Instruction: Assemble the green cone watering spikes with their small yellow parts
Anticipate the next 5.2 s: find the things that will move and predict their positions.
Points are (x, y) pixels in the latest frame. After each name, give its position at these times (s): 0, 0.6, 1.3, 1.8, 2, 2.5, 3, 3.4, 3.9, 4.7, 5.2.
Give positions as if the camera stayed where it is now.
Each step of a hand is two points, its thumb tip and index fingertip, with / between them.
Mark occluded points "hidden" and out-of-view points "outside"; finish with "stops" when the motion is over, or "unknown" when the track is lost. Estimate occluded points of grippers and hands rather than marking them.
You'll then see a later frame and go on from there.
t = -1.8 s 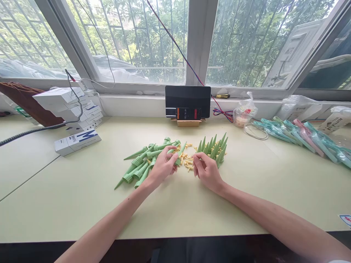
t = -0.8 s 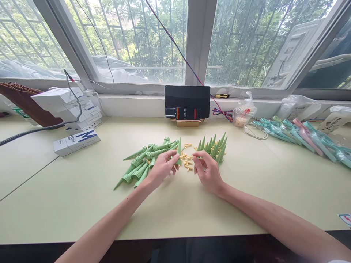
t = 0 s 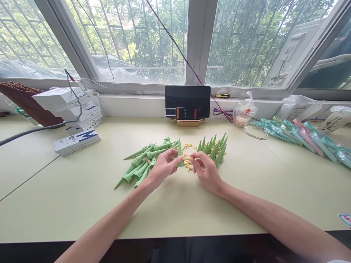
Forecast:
right hand: (192, 160)/(190, 159) (191, 161)/(188, 161) (190, 161)/(188, 162) (191, 160)/(193, 168) (191, 159)/(196, 169) (188, 163)/(189, 162) (190, 161)/(191, 168) (189, 162)/(188, 162) (189, 161)/(190, 168) (188, 163)/(188, 163) (190, 161)/(195, 173)

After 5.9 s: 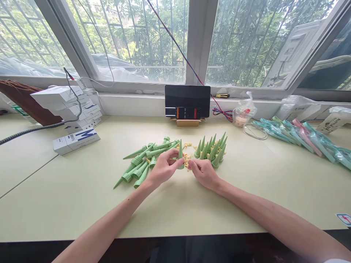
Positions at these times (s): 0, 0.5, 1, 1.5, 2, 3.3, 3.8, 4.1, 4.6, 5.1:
left hand: (187, 158)/(185, 159) (187, 159)/(185, 160) (188, 160)/(186, 161) (187, 159)/(185, 160) (188, 159)/(186, 160) (191, 165)/(189, 164) (190, 164)/(188, 163) (189, 163)/(186, 164) (189, 165)/(187, 165) (190, 167)/(186, 166)
right hand: (190, 161)/(190, 172) (188, 163)/(188, 163) (190, 161)/(195, 171) (188, 162)/(188, 163) (188, 162)/(189, 164) (189, 161)/(192, 168) (189, 162)/(188, 164) (187, 163)/(187, 164) (187, 164)/(189, 166) (187, 164)/(190, 168)

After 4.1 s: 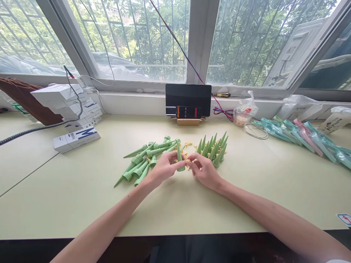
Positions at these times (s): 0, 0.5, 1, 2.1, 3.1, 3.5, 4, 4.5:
green cone watering spike: (180, 157) (180, 158) (180, 158) (181, 159) (182, 160) (183, 159) (184, 162) (185, 166)
right hand: (188, 162)/(188, 163) (188, 163)/(190, 165) (188, 163)/(190, 167) (190, 162)/(189, 170) (191, 165)/(194, 174) (192, 163)/(197, 172) stops

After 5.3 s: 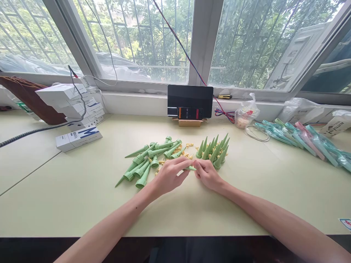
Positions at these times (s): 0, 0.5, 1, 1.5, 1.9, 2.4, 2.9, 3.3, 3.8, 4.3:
green cone watering spike: (188, 168) (184, 166) (183, 164) (184, 166) (183, 167) (183, 167) (184, 168) (184, 168) (182, 163) (181, 155)
small yellow valve: (193, 164) (193, 161) (193, 162) (193, 163) (193, 164) (193, 164) (193, 165) (193, 165) (191, 165) (185, 158)
left hand: (187, 168)/(195, 168) (189, 164)/(194, 164) (190, 164)/(194, 163) (191, 166)/(195, 166) (191, 167)/(194, 168) (191, 167)/(193, 168) (191, 167)/(194, 169) (191, 167)/(194, 169) (191, 166)/(192, 164) (185, 159)/(183, 160)
right hand: (194, 161)/(200, 173) (195, 159)/(201, 172) (195, 159)/(201, 172) (195, 159)/(201, 173) (195, 160)/(201, 174) (195, 161)/(201, 175) (195, 160)/(203, 174) (194, 160)/(204, 173) (194, 159)/(202, 173) (191, 162)/(192, 169)

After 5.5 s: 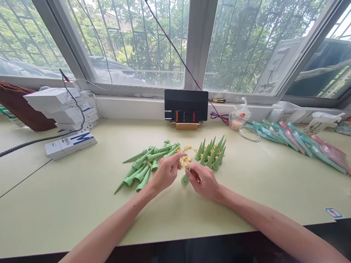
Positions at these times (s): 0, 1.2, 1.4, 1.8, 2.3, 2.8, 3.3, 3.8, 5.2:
green cone watering spike: (186, 177) (224, 164) stops
small yellow valve: (188, 168) (222, 160) stops
left hand: (177, 160)/(187, 158) (182, 166)/(187, 168) (181, 166)/(187, 169) (181, 167)/(187, 170) (181, 168)/(188, 171) (181, 168)/(188, 171) (178, 164)/(185, 167) (177, 158)/(182, 158) (186, 157)/(187, 159)
right hand: (188, 172)/(188, 176) (224, 158)/(229, 164) (225, 157)/(228, 163) (225, 158)/(226, 163) (225, 157)/(225, 162) (225, 152)/(225, 154) (184, 178)/(187, 186) (182, 179)/(186, 186) (181, 182)/(185, 189)

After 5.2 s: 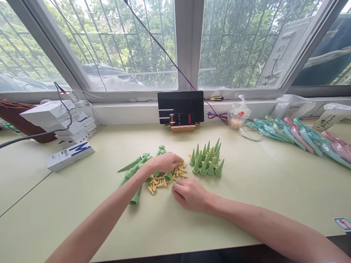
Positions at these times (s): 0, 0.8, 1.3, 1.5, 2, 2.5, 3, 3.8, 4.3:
left hand: (181, 163)/(183, 165) (181, 155)/(181, 158) unknown
right hand: (176, 190)/(180, 197) (175, 189)/(179, 195) (174, 194)/(180, 200) (174, 196)/(178, 202) (174, 193)/(174, 198) (174, 192)/(172, 196) (174, 191)/(171, 195) (175, 188)/(172, 191) (176, 185)/(173, 187)

